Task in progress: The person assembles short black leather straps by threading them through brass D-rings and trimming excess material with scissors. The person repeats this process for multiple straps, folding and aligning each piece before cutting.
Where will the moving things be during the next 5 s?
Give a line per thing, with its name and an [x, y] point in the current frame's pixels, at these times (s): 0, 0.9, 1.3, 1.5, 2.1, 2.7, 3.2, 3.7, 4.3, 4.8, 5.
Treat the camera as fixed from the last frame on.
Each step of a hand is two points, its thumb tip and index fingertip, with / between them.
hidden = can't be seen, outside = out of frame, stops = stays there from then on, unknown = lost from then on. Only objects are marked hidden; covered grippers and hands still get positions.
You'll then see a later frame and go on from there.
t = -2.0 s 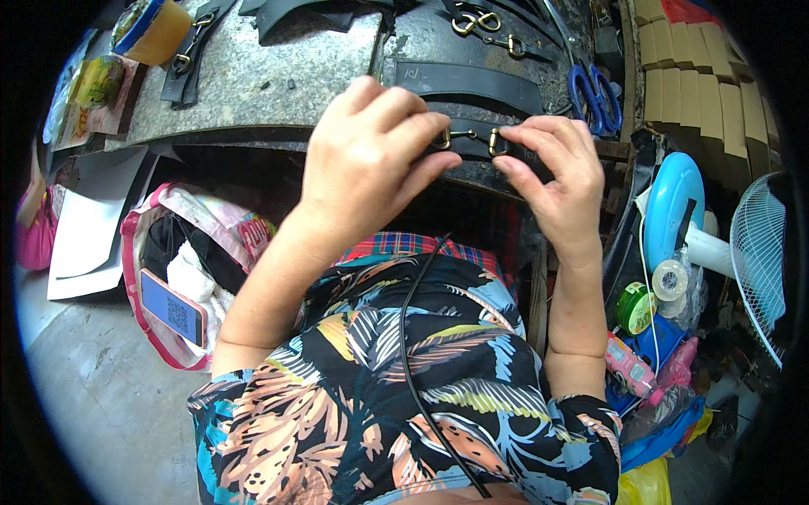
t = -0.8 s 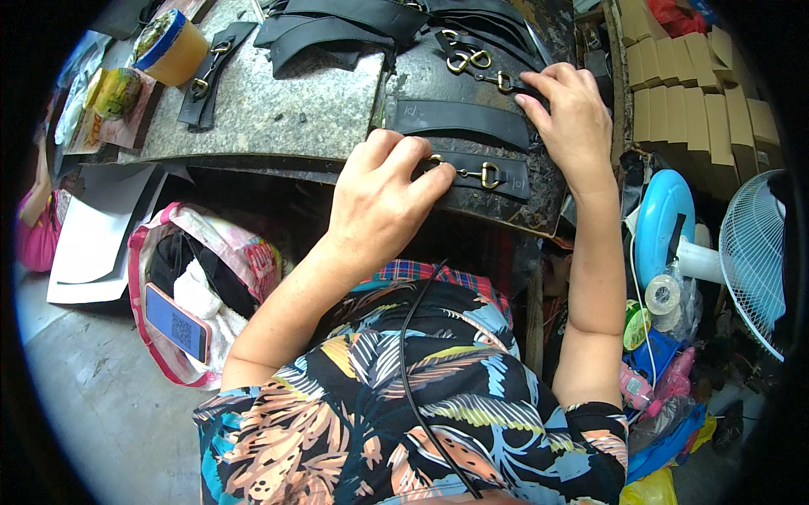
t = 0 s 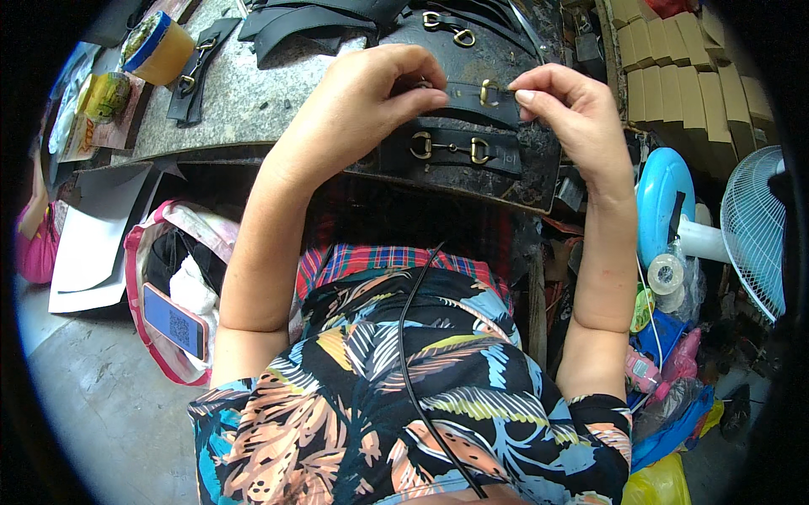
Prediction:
blue-handled scissors: [559, 81] [559, 81] [559, 81] [559, 81] [559, 81] [559, 81] [559, 81] [559, 76] [485, 218] [491, 215] [515, 195]
brass horsebit buckle with black leather tabs: [456, 88] [456, 102] [456, 101] [456, 102] [423, 86] [444, 108] [459, 114] [421, 108] stops
left hand: [437, 102]/[435, 86] [399, 98]/[402, 88] [395, 104]/[398, 93] [397, 104]/[397, 93] [396, 78]/[404, 65] [431, 101]/[430, 105] [451, 120]/[456, 113] [401, 110]/[409, 101] [396, 107]/[405, 95] [402, 111]/[411, 100] [401, 110]/[411, 102]
right hand: [518, 92]/[509, 87] [499, 116]/[478, 103] [501, 117]/[480, 101] [489, 149]/[459, 135] [431, 104]/[437, 91] [456, 107]/[459, 87] [469, 113]/[467, 108] [567, 108]/[580, 90] [545, 288]/[489, 260] [507, 256]/[498, 259] [527, 234]/[520, 236]

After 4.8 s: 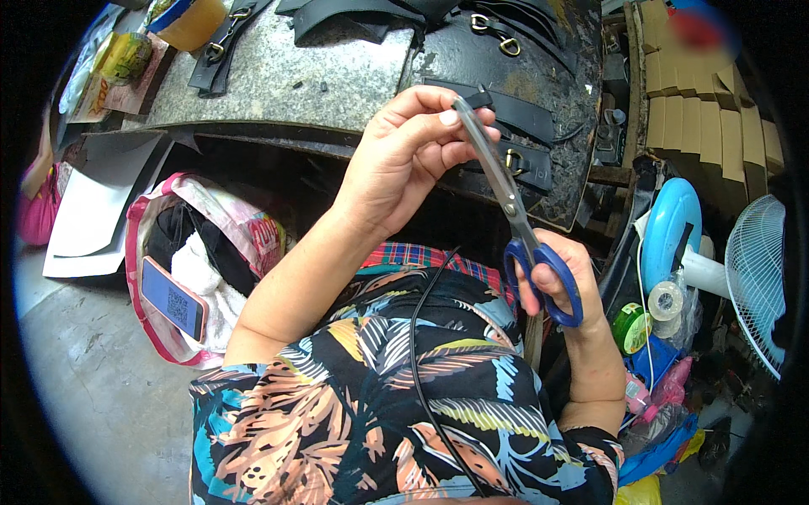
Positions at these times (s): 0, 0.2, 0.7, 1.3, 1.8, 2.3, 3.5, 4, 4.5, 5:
blue-handled scissors: [522, 230] [548, 213] [585, 131] [585, 201] [574, 124] [589, 122] [577, 123] [570, 175] [576, 174] [573, 194]
brass horsebit buckle with black leather tabs: [473, 106] [468, 108] [440, 113] [481, 105] [479, 104] [514, 143] [472, 122] [464, 114] [467, 115] [469, 123]
left hand: [446, 112]/[456, 102] [445, 111]/[456, 104] [381, 99]/[381, 79] [492, 111]/[494, 95] [480, 99]/[490, 91] [493, 128]/[488, 141] [491, 98]/[493, 96] [482, 75]/[492, 73] [489, 76]/[493, 77] [504, 81]/[507, 81]
right hand: [531, 271]/[517, 271] [553, 252]/[542, 251] [583, 145]/[601, 148] [569, 228]/[572, 220] [582, 138]/[595, 119] [517, 148]/[515, 133] [594, 164]/[605, 146] [574, 223]/[604, 188] [573, 222]/[608, 184] [552, 236]/[590, 206]

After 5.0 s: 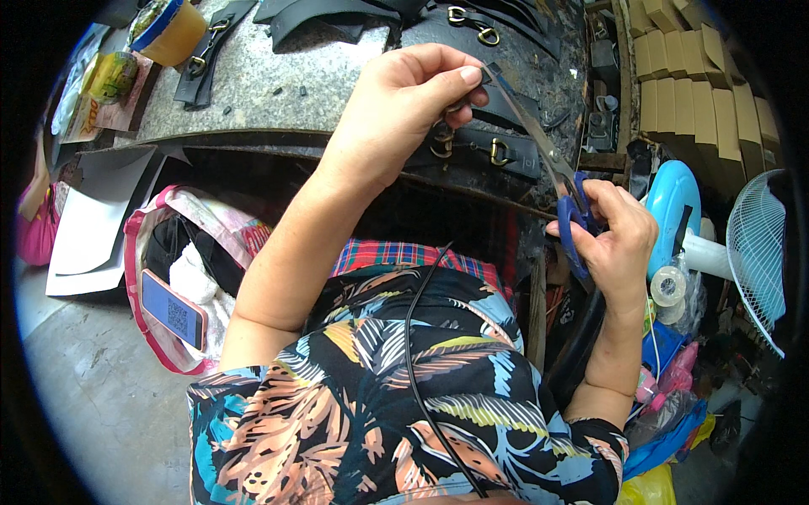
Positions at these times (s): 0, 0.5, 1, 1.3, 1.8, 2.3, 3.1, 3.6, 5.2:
blue-handled scissors: [562, 181] [558, 197] [571, 87] [578, 84] stops
brass horsebit buckle with black leather tabs: [450, 116] [450, 122] [456, 95] [500, 144] [521, 121] [485, 115] [475, 98] [471, 97] [467, 96]
left hand: [481, 70]/[486, 71] [488, 82]/[491, 82] [465, 102]/[472, 84] [490, 150]/[507, 127] [480, 147]/[485, 103] [441, 86]/[445, 72] [421, 88]/[417, 82] [407, 88]/[407, 78] [397, 93]/[402, 68]
right hand: [545, 225]/[582, 192] [547, 216]/[564, 212] [574, 88]/[586, 92] [525, 124]/[505, 149] [564, 106]/[550, 104] [543, 102]/[551, 102] [536, 109]/[548, 116] [527, 120]/[523, 107] [536, 117]/[536, 100]

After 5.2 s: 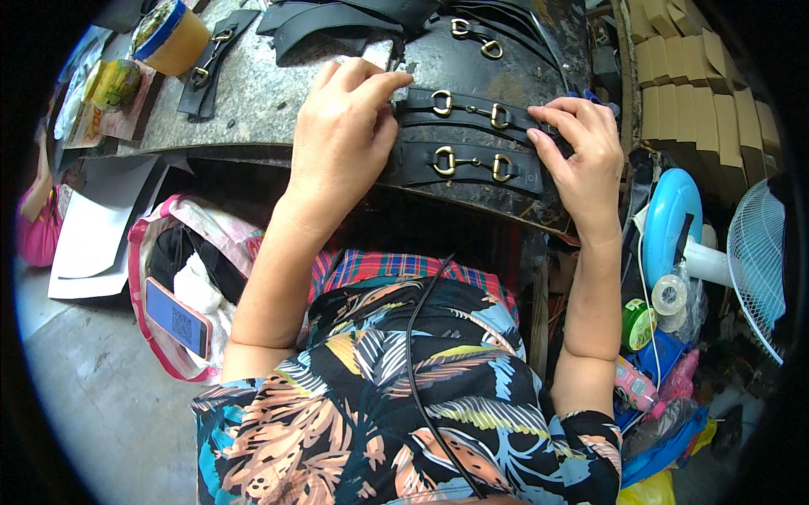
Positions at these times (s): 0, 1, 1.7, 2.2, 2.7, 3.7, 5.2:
wide black leather strap: [469, 110] [469, 110] [469, 110] [469, 110] [469, 110] [469, 110] [439, 103]
left hand: [401, 107]/[406, 82] [414, 115]/[416, 102] [415, 111]/[417, 98] stops
right hand: [539, 130]/[539, 113] [534, 137]/[539, 125] [541, 133]/[542, 120] [449, 103]/[445, 84] [527, 123]/[526, 110] [508, 128]/[492, 113] [455, 117]/[462, 103]

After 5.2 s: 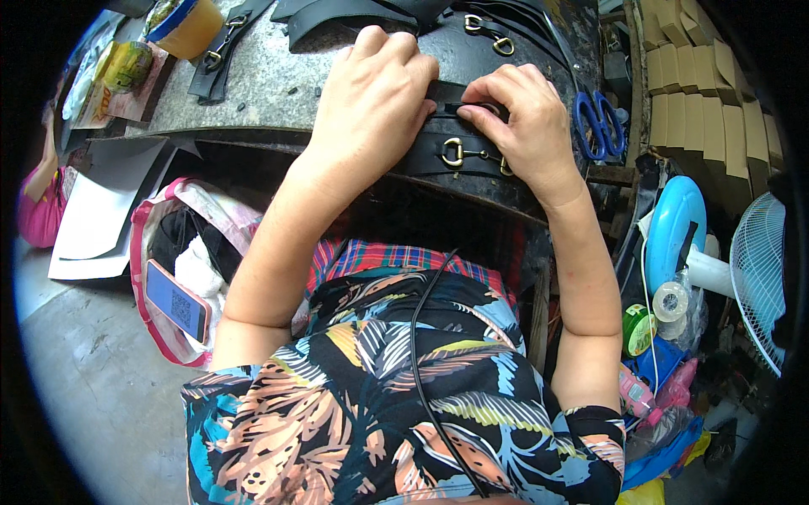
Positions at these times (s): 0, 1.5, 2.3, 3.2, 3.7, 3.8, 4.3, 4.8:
blue-handled scissors: [590, 106] [607, 120] [505, 260] [507, 259] [514, 240] stops
wide black leather strap: [450, 96] [460, 126] [473, 137] [477, 140] [475, 119] [474, 121] [476, 133] [476, 125]
brass horsebit buckle with black leather tabs: [473, 110] [512, 90] stops
left hand: [428, 100]/[424, 84] [409, 139]/[404, 99] [429, 150]/[421, 107] [438, 146]/[436, 109] [440, 144]/[437, 99] [436, 140]/[434, 96] [434, 134]/[433, 100] [428, 127]/[425, 98]
right hand: [465, 111]/[473, 97] [591, 146]/[593, 137] [524, 315]/[501, 296] [501, 303]/[505, 294] [510, 274]/[510, 281] [512, 279]/[505, 284] [506, 288]/[500, 288] [491, 287]/[509, 277]

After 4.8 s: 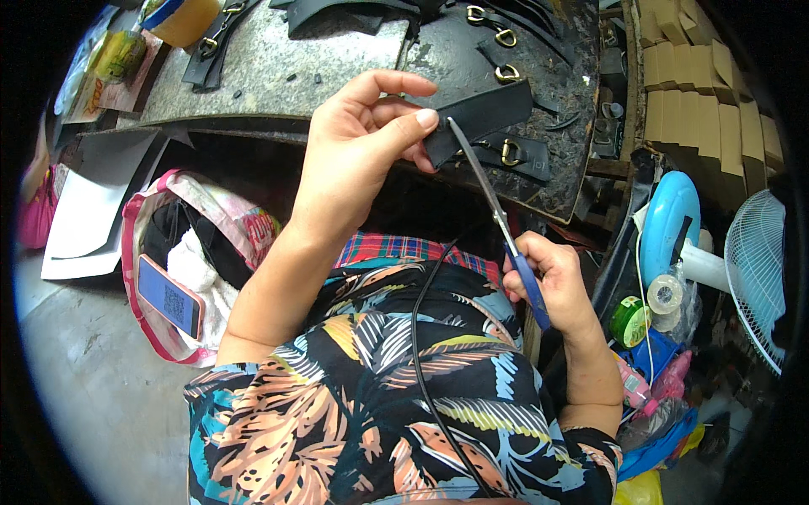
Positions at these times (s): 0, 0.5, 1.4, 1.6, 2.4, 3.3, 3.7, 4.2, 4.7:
blue-handled scissors: [508, 235] [594, 143] [595, 125] [595, 118] stops
wide black leather strap: [479, 115] [449, 112] [442, 88] [438, 82] [463, 68] [469, 72] [465, 74] [467, 73] [478, 78]
brass horsebit buckle with black leather tabs: [514, 78] [514, 78] [540, 73] [472, 91] [479, 84] [435, 55] [415, 44] [488, 106] [492, 111]
left hand: [432, 115]/[427, 87] [404, 120]/[402, 78] [411, 102]/[416, 53] [431, 93]/[421, 31] [457, 83]/[459, 37] [455, 79]/[455, 35] [441, 59]/[443, 30] [457, 74]/[454, 35] [459, 83]/[460, 39]
right hand: [490, 278]/[508, 268] [580, 169]/[594, 165] [528, 54]/[525, 44] [449, 93]/[455, 83] [470, 79]/[485, 57] [460, 79]/[474, 78] [465, 83]/[482, 75] [460, 86]/[473, 68] [464, 92]/[467, 84]

